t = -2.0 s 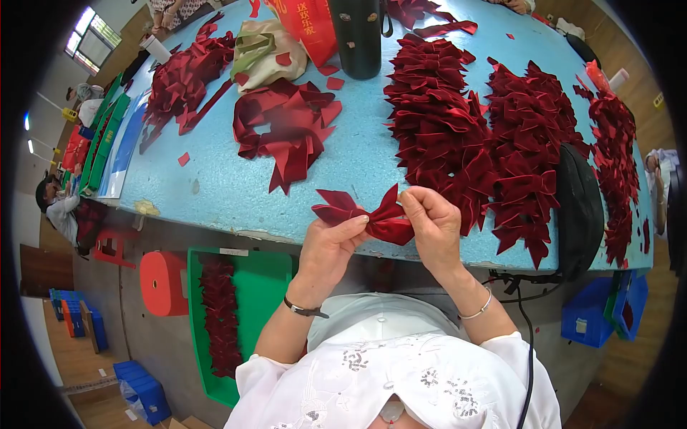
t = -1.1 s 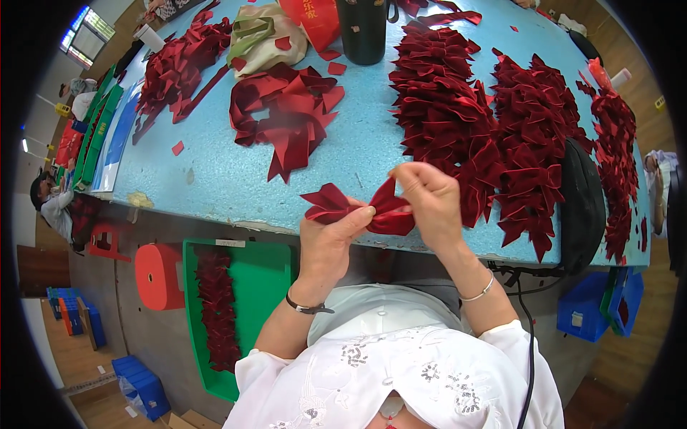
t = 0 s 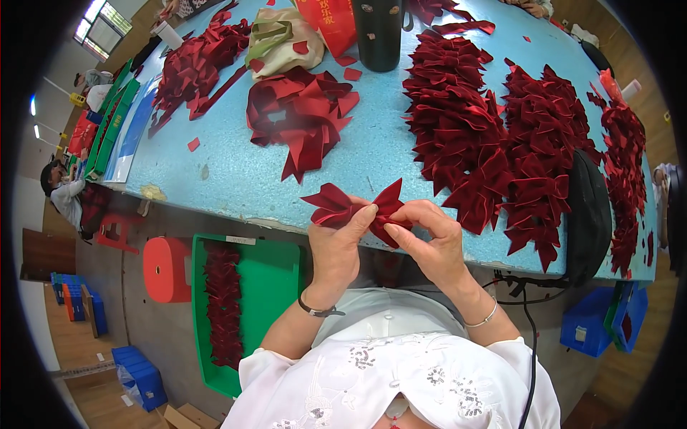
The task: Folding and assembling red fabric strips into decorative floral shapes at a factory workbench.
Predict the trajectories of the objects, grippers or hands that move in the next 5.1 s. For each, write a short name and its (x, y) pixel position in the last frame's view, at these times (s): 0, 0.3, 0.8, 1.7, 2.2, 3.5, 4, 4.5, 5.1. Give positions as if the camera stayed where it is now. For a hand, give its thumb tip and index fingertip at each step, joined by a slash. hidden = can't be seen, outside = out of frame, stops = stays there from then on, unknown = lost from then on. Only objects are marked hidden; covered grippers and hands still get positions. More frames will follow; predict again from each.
red ribbon bow: (367, 211) (377, 212) (376, 215) (358, 203) (350, 201) (364, 195) (360, 188) stops
left hand: (370, 208)/(364, 201) (380, 216)/(372, 202) (385, 224)/(378, 205) (366, 206)/(353, 190) (349, 193)/(349, 176) (356, 226)/(366, 206) (323, 193)/(322, 179) (345, 191)/(348, 182) (350, 207)/(350, 193)
right hand: (393, 228)/(397, 220) (399, 227)/(399, 224) (403, 215)/(406, 227) (399, 217)/(400, 218) (428, 214)/(426, 220) (384, 224)/(379, 214) (372, 204)/(370, 190) (373, 208)/(366, 196) (372, 216)/(365, 196)

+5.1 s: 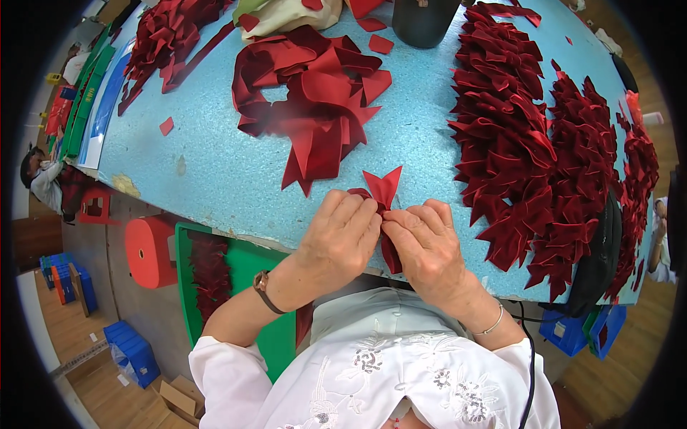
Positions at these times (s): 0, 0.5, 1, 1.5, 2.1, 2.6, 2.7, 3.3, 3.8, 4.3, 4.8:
red ribbon bow: (382, 211) (380, 210) (378, 211) (378, 212) (377, 207) (372, 207) (372, 207) (376, 203) (370, 203) (373, 212) (373, 198)
left hand: (371, 230)/(374, 217) (365, 227)/(369, 211) (342, 198)/(331, 192) (348, 188)/(333, 196) (363, 226)/(365, 209) (355, 243)/(360, 209) (356, 245)/(358, 211) (363, 241)/(371, 209) (365, 248)/(365, 204) (345, 239)/(346, 208) (356, 205)/(363, 195)
right hand: (397, 243)/(392, 221) (395, 241)/(386, 214) (399, 238)/(385, 216) (400, 241)/(386, 217) (397, 242)/(384, 217) (396, 239)/(382, 215) (397, 239)/(382, 216) (400, 237)/(381, 216) (399, 238)/(377, 210) stops

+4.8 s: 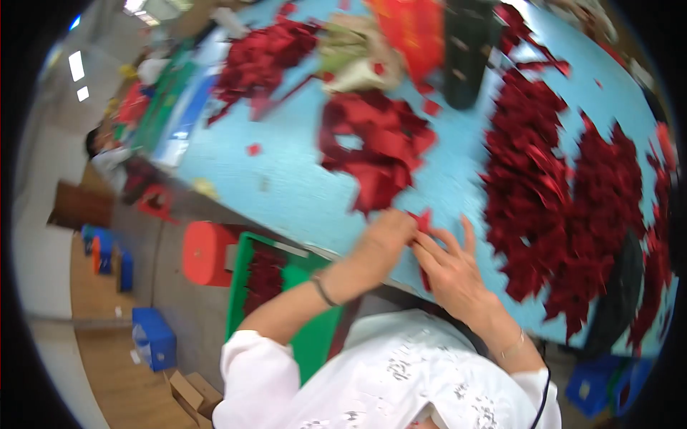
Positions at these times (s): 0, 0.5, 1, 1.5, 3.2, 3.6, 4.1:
red ribbon bow: (419, 234) (424, 238) (417, 236) (425, 241) (433, 259) stops
left hand: (405, 238)/(411, 232) (413, 238)/(412, 224) (383, 230)/(384, 216) (415, 234)/(422, 225) (433, 258)/(432, 251) (428, 259)/(443, 254) (423, 258)/(449, 257)
right hand: (434, 265)/(418, 246) (437, 265)/(425, 250) (437, 263)/(421, 245) (439, 271)/(420, 248) (468, 258)/(472, 248) (457, 256)/(462, 252) (479, 239)/(485, 235)

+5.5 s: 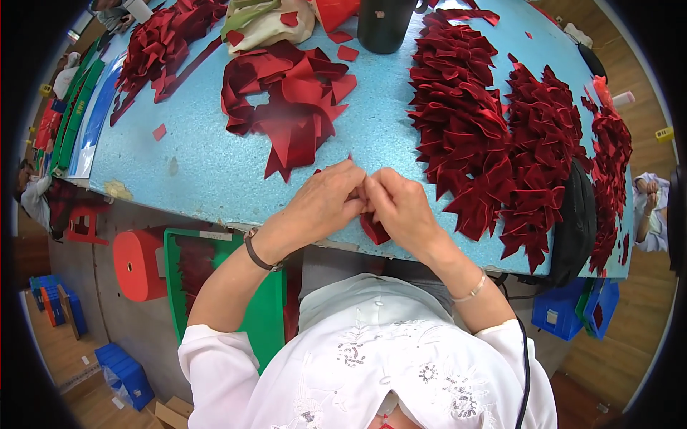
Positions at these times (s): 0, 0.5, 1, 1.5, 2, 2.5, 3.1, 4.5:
red ribbon bow: (367, 211) (365, 204) (370, 205) (369, 205) (362, 207) (368, 205) (361, 196) (347, 167)
left hand: (364, 203)/(356, 194) (364, 206)/(358, 197) (365, 204)/(361, 195) (367, 209)/(358, 195) (362, 218)/(359, 199) (359, 199)/(354, 186) (339, 184)/(332, 158) (330, 179)/(336, 169)
right hand: (377, 177)/(384, 188) (397, 187)/(405, 195) (358, 242)/(367, 242) (370, 249)/(380, 249) (369, 264)/(382, 267) (382, 175)/(371, 194) (446, 220)/(439, 214) (430, 250)/(426, 245)

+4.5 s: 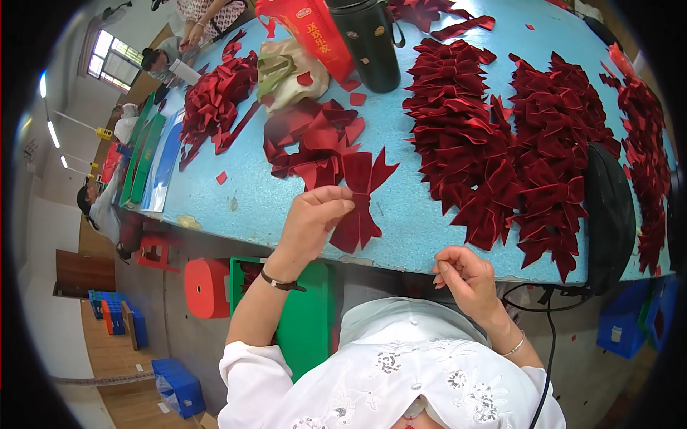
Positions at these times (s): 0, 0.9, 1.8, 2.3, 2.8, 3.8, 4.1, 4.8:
red ribbon bow: (360, 195) (373, 230) (261, 379) (273, 375) (276, 373) hidden hidden hidden
red ribbon strip: hidden hidden hidden hidden hidden hidden (315, 128) (215, 114)
left hand: (346, 206)/(350, 198) (374, 236)/(373, 228) (258, 380)/(259, 381) (271, 376)/(270, 376) (271, 378)/(268, 376) (333, 156)/(326, 143) (317, 130)/(310, 121) (137, 102)/(155, 65)
right hand: (442, 263)/(438, 259) (443, 265)/(439, 259) (403, 234)/(398, 230) (392, 253)/(390, 249) (402, 258)/(399, 254) (451, 261)/(448, 255) (447, 259)/(443, 253) (446, 253)/(449, 232)

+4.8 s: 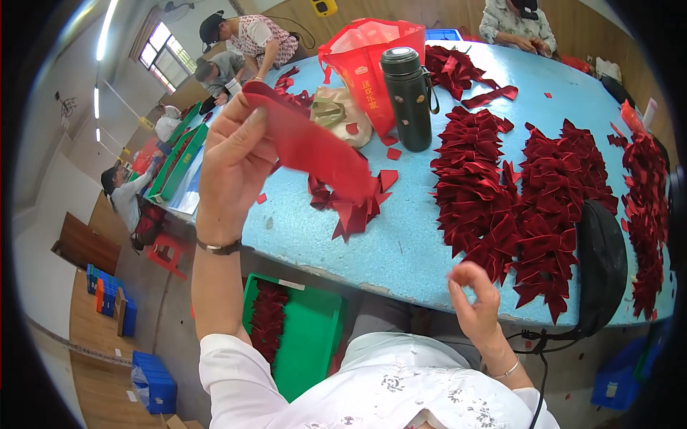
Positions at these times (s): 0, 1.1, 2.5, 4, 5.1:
red ribbon strip: (306, 142) (393, 303) (285, 243) (411, 307) (416, 285)
left hand: (251, 111)/(268, 89) (384, 282)/(387, 265) (246, 237)/(243, 219) (393, 263)/(403, 267) (413, 299)/(412, 303)
right hand: (450, 286)/(455, 269) (395, 326)/(391, 317) (439, 322)/(439, 321) (413, 341)/(409, 332) (424, 291)/(422, 272)

